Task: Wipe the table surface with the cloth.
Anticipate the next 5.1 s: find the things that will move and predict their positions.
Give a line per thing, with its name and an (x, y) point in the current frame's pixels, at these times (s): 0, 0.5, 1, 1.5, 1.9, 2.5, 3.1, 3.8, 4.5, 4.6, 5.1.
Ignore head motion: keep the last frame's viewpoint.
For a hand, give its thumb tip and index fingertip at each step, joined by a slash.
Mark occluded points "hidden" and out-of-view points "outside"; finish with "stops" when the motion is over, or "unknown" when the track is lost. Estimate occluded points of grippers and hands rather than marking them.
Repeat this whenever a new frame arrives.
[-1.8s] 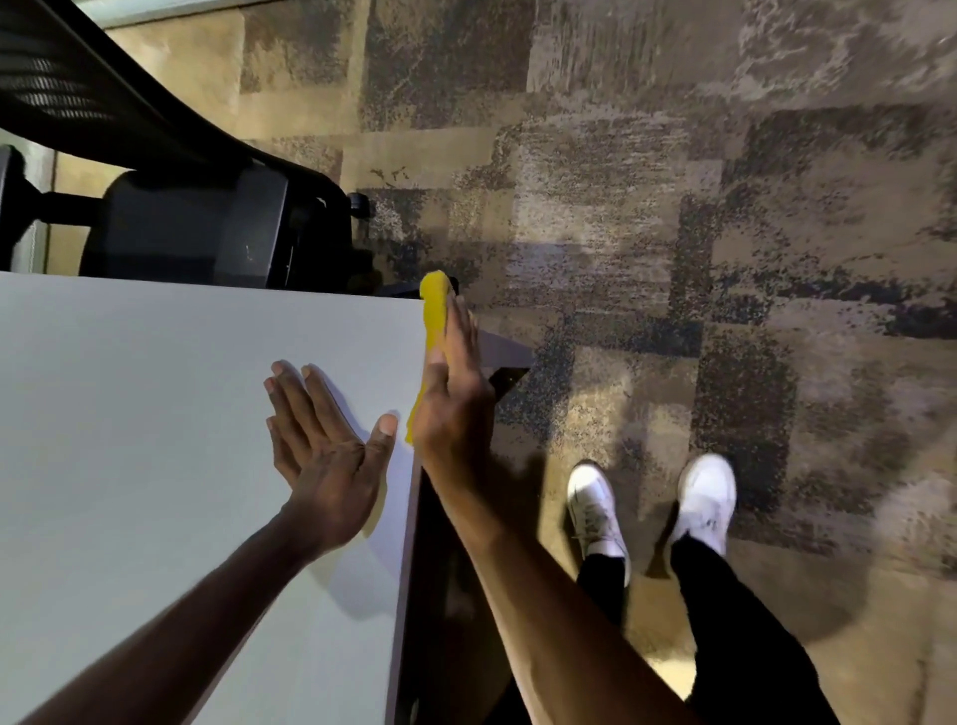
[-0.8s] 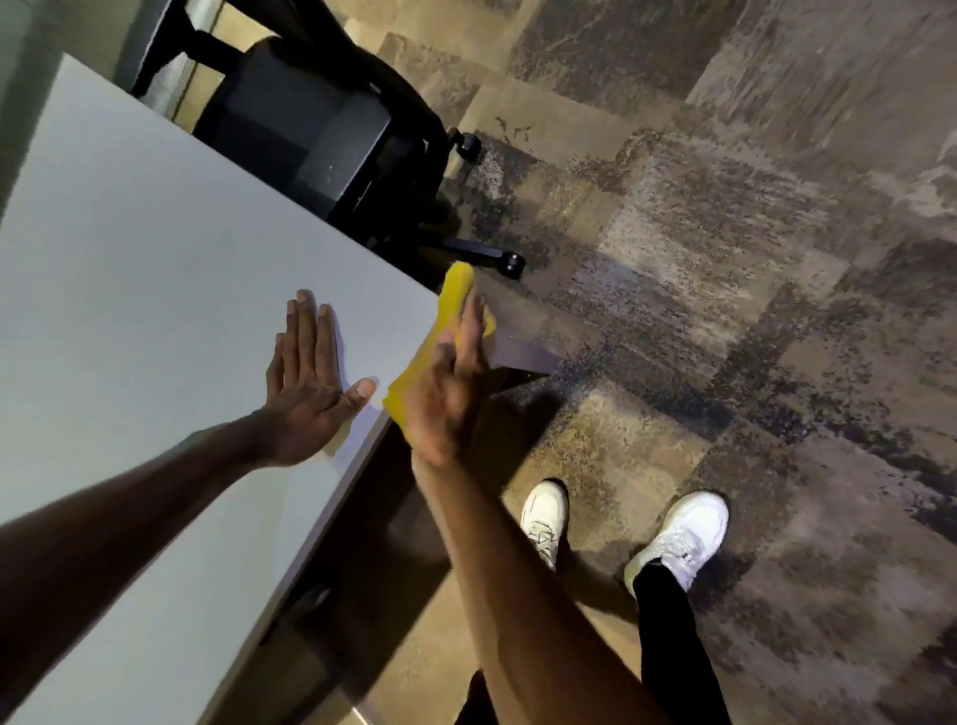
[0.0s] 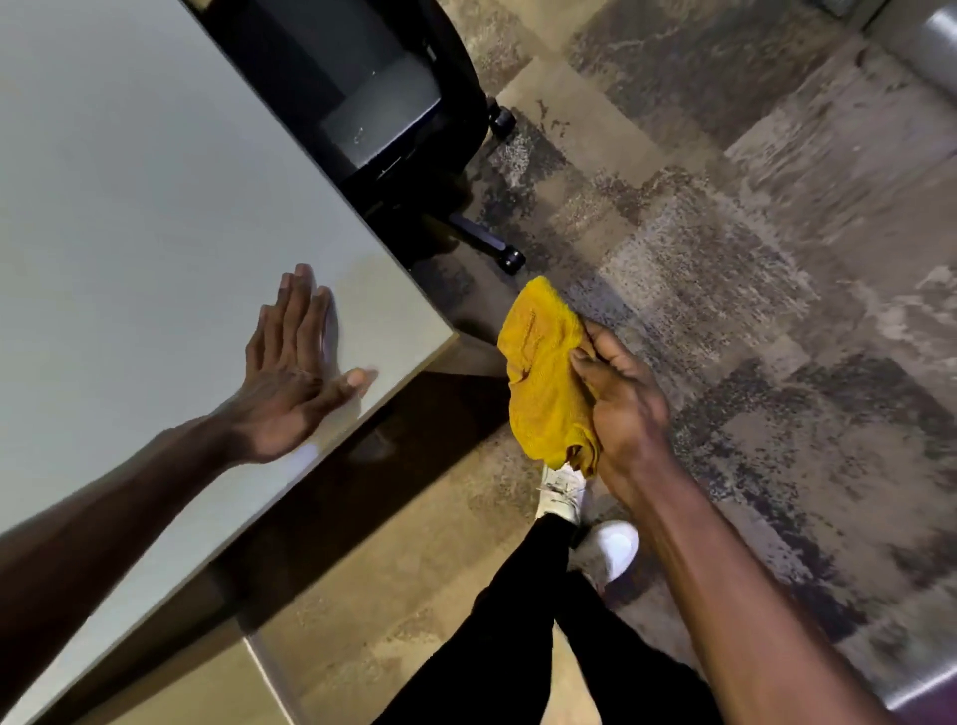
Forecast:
yellow cloth: (546, 374) (506, 352) (466, 346) (454, 334) (476, 346) (427, 297) (378, 239) (385, 248) (399, 274) (374, 241) (421, 312)
left hand: (365, 373)/(327, 287) (444, 339)/(340, 272) (458, 334)/(344, 274) (450, 347)/(340, 270) (454, 342)/(341, 271) (447, 327)/(339, 270) (446, 326)/(340, 269) (446, 331)/(339, 268) (437, 337)/(331, 268) (437, 337)/(331, 267) (311, 415)/(189, 359)
right hand: (566, 354)/(560, 324) (519, 333)/(497, 294) (492, 353)/(456, 305) (473, 337)/(437, 290) (469, 331)/(441, 302) (429, 286)/(394, 252) (370, 209)/(344, 179) (381, 234)/(351, 199) (394, 262)/(360, 218) (366, 229)/(331, 187) (481, 356)/(385, 293)

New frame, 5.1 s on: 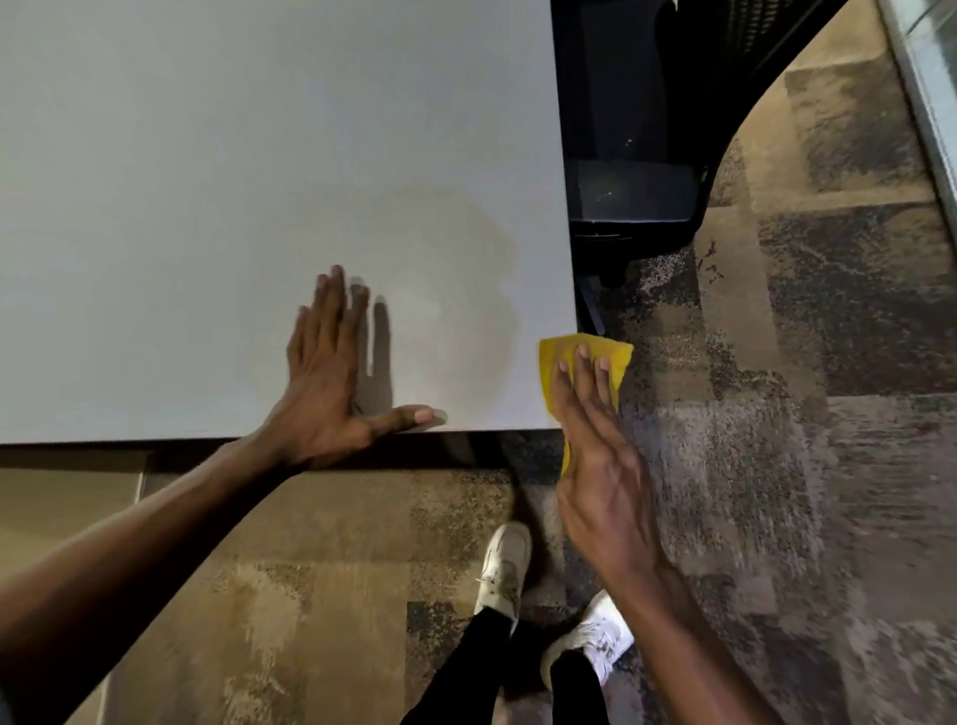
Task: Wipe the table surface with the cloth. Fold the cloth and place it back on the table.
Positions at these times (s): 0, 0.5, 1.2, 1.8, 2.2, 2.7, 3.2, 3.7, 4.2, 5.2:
yellow cloth: (576, 392) (560, 265) (547, 373) (437, 374) (532, 363) (336, 391) (161, 502) outside outside outside
left hand: (435, 409)/(362, 281) (385, 410)/(315, 294) (380, 444)/(318, 298) (376, 433)/(315, 299) (343, 446)/(308, 296) (236, 458)/(231, 327) (133, 489)/(186, 370) outside outside outside
right hand: (593, 460)/(563, 358) (570, 314)/(543, 235) (530, 420)/(500, 331) (398, 412)/(374, 336) (504, 376)/(507, 307) (310, 429)/(293, 346) (176, 491)/(165, 440) outside outside outside

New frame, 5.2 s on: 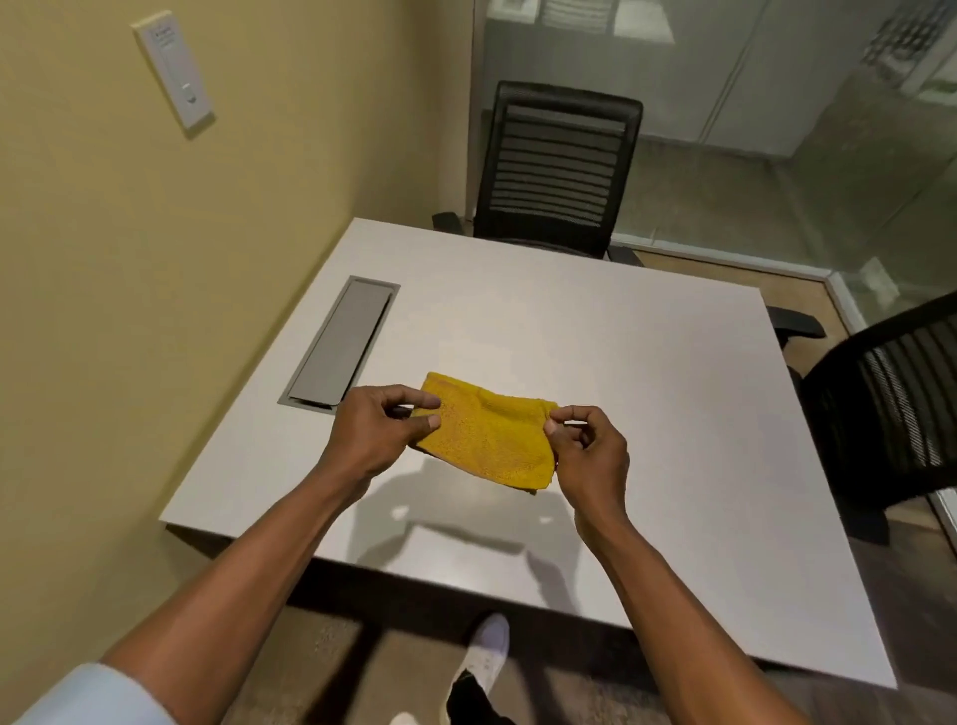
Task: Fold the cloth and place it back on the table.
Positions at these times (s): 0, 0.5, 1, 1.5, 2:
yellow cloth: (484, 433) (452, 375) (415, 355) (406, 364) (407, 368)
left hand: (436, 424)/(436, 408) (417, 385)/(415, 359) (383, 363)/(382, 340) (382, 376)/(376, 355) (376, 379)/(389, 343)
right hand: (550, 426)/(555, 417) (495, 383)/(500, 342) (446, 376)/(454, 347) (442, 373)/(449, 360) (428, 394)/(439, 356)

